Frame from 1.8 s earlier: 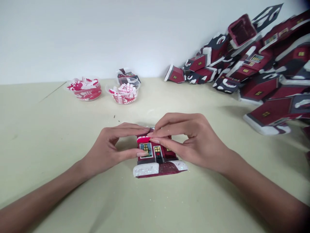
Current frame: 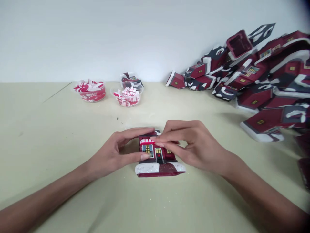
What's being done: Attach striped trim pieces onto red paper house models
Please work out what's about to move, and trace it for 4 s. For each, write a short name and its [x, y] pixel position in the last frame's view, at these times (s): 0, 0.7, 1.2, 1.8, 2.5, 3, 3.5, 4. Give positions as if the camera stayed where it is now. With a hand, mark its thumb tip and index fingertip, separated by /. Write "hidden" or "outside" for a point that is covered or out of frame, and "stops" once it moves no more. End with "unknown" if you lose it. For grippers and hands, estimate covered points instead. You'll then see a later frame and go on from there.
red paper house model: [305, 172] [305, 172] [263, 167] [209, 160] [163, 140] [163, 140] [159, 142] [159, 143]
red and white striped trim piece: hidden hidden hidden hidden [151, 114] [157, 128] [156, 128] [152, 132]
left hand: [150, 157]/[155, 131] [144, 173]/[171, 156] unknown
right hand: [161, 144]/[155, 148] [261, 149]/[272, 116] unknown

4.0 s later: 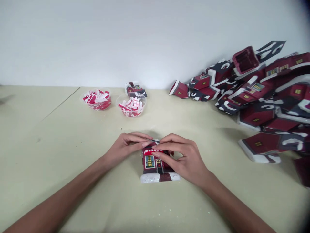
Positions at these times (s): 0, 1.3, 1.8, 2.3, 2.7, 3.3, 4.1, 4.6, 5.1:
red paper house model: [158, 164] [162, 167] [162, 167] [163, 167] [163, 167] [162, 169] [169, 185] [135, 169] outside
left hand: [149, 144]/[154, 143] [151, 146]/[156, 145] [151, 146]/[156, 145] [151, 145]/[156, 146] [152, 147]/[157, 147] [156, 157]/[158, 148] [174, 208]/[167, 162] [132, 169]/[136, 149] [78, 104]/[80, 97]
right hand: [156, 152]/[152, 149] [159, 154]/[155, 154] [160, 154]/[154, 153] [162, 155]/[156, 158] [160, 159]/[158, 162] [160, 160]/[158, 162] [177, 180]/[163, 161] [227, 181]/[218, 153] unknown

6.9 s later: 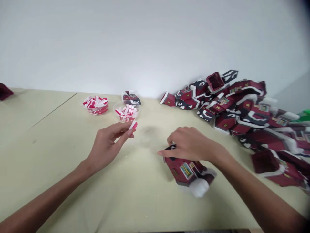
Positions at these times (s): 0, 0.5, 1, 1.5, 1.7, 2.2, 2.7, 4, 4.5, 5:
red paper house model: [188, 172] [159, 164] [161, 163] [161, 163] [161, 163] [161, 163] [161, 161] [163, 164] stops
red and white striped trim piece: [133, 127] [144, 137] [158, 130] [162, 136] [157, 143] [158, 156] [158, 150] [158, 154] stops
left hand: [133, 132]/[136, 125] [143, 134]/[144, 137] [157, 133]/[154, 132] [151, 151]/[152, 132] [152, 152]/[159, 144] [155, 154]/[155, 152] [157, 162]/[158, 141] [161, 169]/[160, 146] stops
right hand: [159, 150]/[174, 152] [149, 134]/[159, 144] [158, 134]/[158, 127] [160, 137]/[162, 130] [154, 142]/[158, 141] [159, 159]/[154, 152] [160, 152]/[156, 148] [156, 157]/[154, 153] [157, 155]/[156, 153] [157, 155]/[158, 158]

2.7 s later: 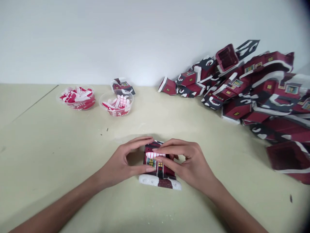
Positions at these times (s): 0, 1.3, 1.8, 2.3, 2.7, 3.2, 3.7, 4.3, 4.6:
red paper house model: [160, 166] [162, 171] [162, 171] [164, 170] [164, 169] [157, 159] [159, 166] [166, 169] [168, 173]
red and white striped trim piece: [155, 155] [155, 160] [155, 160] [153, 159] [158, 160] [153, 150] [153, 160] [162, 169] [165, 174]
left hand: [154, 170]/[155, 141] [159, 179]/[158, 147] [160, 179]/[158, 147] [159, 179]/[158, 146] [159, 178]/[158, 147] [152, 162]/[149, 136] [154, 189]/[151, 145] [163, 193]/[155, 151] [161, 187]/[159, 156]
right hand: [158, 157]/[153, 152] [153, 163]/[150, 158] [155, 162]/[152, 159] [154, 161]/[155, 166] [163, 153]/[157, 146] [169, 154]/[164, 147] [158, 172]/[162, 161] [169, 189]/[157, 162] [164, 191]/[159, 166]

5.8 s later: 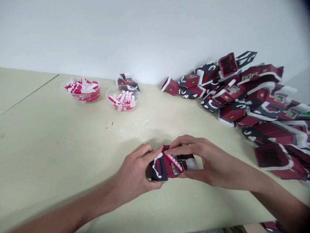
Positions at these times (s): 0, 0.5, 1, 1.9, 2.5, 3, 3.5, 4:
red paper house model: [173, 164] [172, 165] [172, 175] [172, 173] [172, 174] [172, 173] [171, 173] [174, 171]
red and white striped trim piece: [174, 162] [174, 164] [156, 171] [162, 164] [165, 165] [169, 163] [165, 164] [167, 162]
left hand: [163, 177]/[166, 147] [163, 180]/[168, 149] [150, 164]/[160, 150] [152, 160]/[161, 153] stops
right hand: [179, 172]/[166, 158] [178, 165]/[168, 166] [162, 174]/[154, 179] [175, 166]/[161, 169] [181, 169]/[162, 168] [186, 164]/[172, 156] [181, 172]/[173, 172] [200, 169]/[184, 156]

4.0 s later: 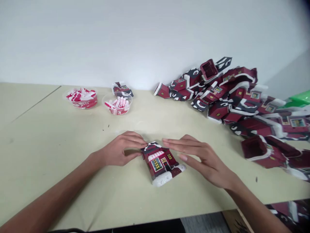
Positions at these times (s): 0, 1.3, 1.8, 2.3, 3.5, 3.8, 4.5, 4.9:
red paper house model: [161, 163] [146, 155] hidden hidden hidden hidden hidden hidden
red paper house model: [264, 152] [264, 152] [265, 148] [213, 150] [147, 150] stops
red and white striped trim piece: hidden hidden hidden hidden [131, 121] [125, 129] [128, 147] [121, 134]
left hand: [142, 154]/[150, 149] [152, 175]/[156, 163] unknown
right hand: [178, 156]/[164, 145] [196, 161]/[186, 155] [271, 147]/[284, 145] [211, 156]/[210, 148] [160, 139]/[157, 123] [145, 136]/[139, 120] [132, 147]/[122, 148] [125, 140]/[118, 135]

